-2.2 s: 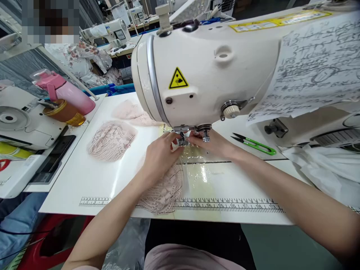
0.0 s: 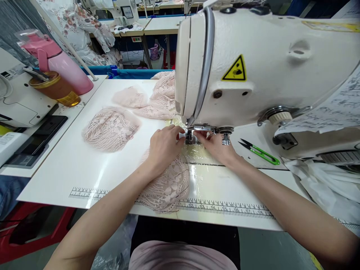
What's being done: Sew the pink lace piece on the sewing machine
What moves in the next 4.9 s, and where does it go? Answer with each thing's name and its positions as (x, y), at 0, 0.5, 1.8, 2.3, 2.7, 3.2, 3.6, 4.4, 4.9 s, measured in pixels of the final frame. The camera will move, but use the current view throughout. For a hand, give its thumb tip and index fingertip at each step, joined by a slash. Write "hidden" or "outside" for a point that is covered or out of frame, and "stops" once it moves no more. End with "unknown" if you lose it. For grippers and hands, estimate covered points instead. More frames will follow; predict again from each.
left hand: (181, 136)/(183, 134) (181, 136)/(183, 134) (181, 135)/(183, 134) (182, 135)/(183, 133) (181, 135)/(183, 134) (186, 140)/(187, 136) (188, 138)/(189, 140) (182, 137)/(183, 140) (182, 137)/(183, 139)

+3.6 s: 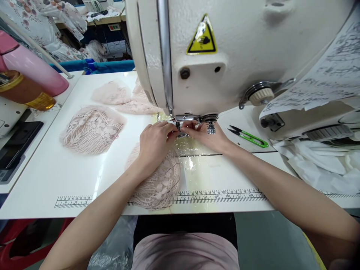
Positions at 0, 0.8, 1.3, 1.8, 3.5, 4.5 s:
left hand: (175, 130)/(176, 133) (169, 130)/(171, 134) (169, 130)/(171, 133) (172, 128)/(173, 126) (171, 126)/(165, 127) (156, 117)/(157, 116)

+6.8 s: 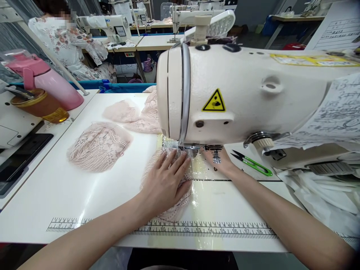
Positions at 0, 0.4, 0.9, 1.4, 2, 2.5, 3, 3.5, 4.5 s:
pink lace piece: (168, 184) (168, 183) (169, 182) (170, 171) (168, 172) (166, 170) (169, 165) (165, 157) (166, 156)
right hand: (199, 143)/(199, 151) (199, 144)/(200, 151) (202, 143)/(205, 150) (203, 149)/(209, 152) (196, 178)/(191, 178) (197, 178)/(198, 179) (190, 179)/(190, 180) (187, 180)/(181, 175) (187, 180)/(180, 181)

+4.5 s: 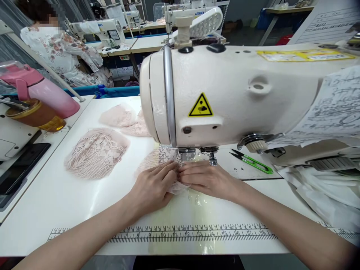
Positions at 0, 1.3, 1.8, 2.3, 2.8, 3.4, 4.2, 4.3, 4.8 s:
pink lace piece: (162, 160) (161, 157) (159, 155) stops
left hand: (171, 182)/(176, 179) (175, 179)/(180, 169) (170, 171)/(172, 171) (169, 171)/(174, 164) (172, 173)/(178, 158) (174, 173)/(179, 158) (169, 169)/(174, 167) (169, 172)/(175, 166) (167, 173)/(178, 156)
right hand: (185, 184)/(178, 184) (185, 175)/(178, 173) (179, 174)/(176, 174) (182, 168)/(177, 170) (185, 166)/(178, 165) (189, 162)/(178, 158) (186, 165)/(180, 165) (185, 166)/(179, 167) (177, 170)/(178, 163)

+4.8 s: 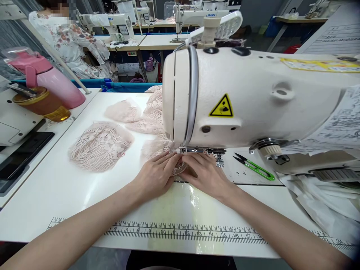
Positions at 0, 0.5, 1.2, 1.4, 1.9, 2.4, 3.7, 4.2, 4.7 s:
left hand: (170, 171)/(183, 155) (173, 171)/(184, 157) (172, 168)/(183, 156) (175, 169)/(183, 156) (176, 169)/(183, 155) (177, 169)/(185, 157) (173, 168)/(182, 158) (175, 169)/(180, 156) (179, 170)/(181, 155)
right hand: (181, 169)/(182, 162) (185, 168)/(181, 171) (184, 168)/(180, 172) (185, 168)/(179, 171) (190, 166)/(184, 166) (193, 163)/(183, 159) (191, 165)/(182, 168) (192, 166)/(182, 167) unknown

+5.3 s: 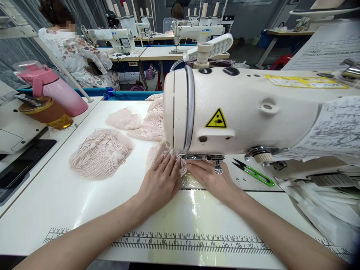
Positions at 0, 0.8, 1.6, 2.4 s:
left hand: (179, 176)/(181, 161) (177, 178)/(185, 168) (175, 173)/(180, 162) (175, 175)/(180, 163)
right hand: (194, 167)/(187, 165) (193, 171)/(187, 167) (188, 174)/(181, 166) (186, 173)/(182, 165)

